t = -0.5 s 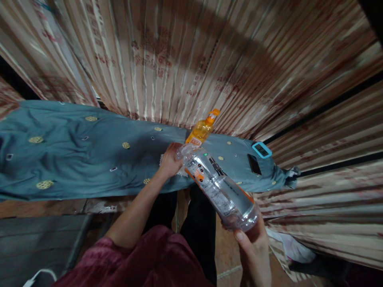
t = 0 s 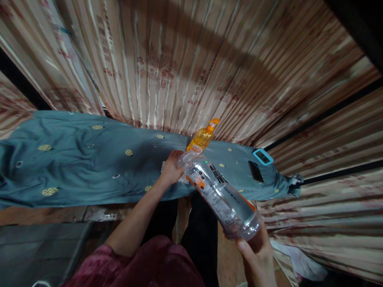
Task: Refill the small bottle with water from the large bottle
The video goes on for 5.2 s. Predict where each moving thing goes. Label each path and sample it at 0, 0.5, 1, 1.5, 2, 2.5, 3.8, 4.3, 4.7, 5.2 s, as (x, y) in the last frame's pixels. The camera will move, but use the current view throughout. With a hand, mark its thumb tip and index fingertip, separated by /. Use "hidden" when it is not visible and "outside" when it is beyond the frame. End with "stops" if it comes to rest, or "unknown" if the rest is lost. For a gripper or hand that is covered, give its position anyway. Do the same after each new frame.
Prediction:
large clear plastic bottle with orange label: (223, 199) (223, 199) (223, 199) (222, 200) (223, 200) (215, 192) (220, 195) stops

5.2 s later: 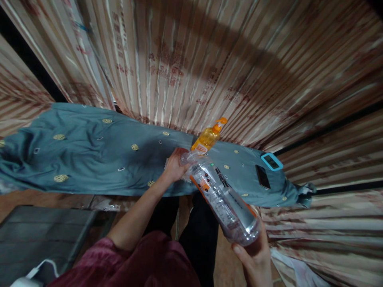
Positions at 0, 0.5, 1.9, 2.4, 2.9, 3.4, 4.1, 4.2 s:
right hand: (229, 238)/(248, 210) (232, 235)/(252, 212) (232, 236)/(253, 211) (235, 233)/(257, 208) stops

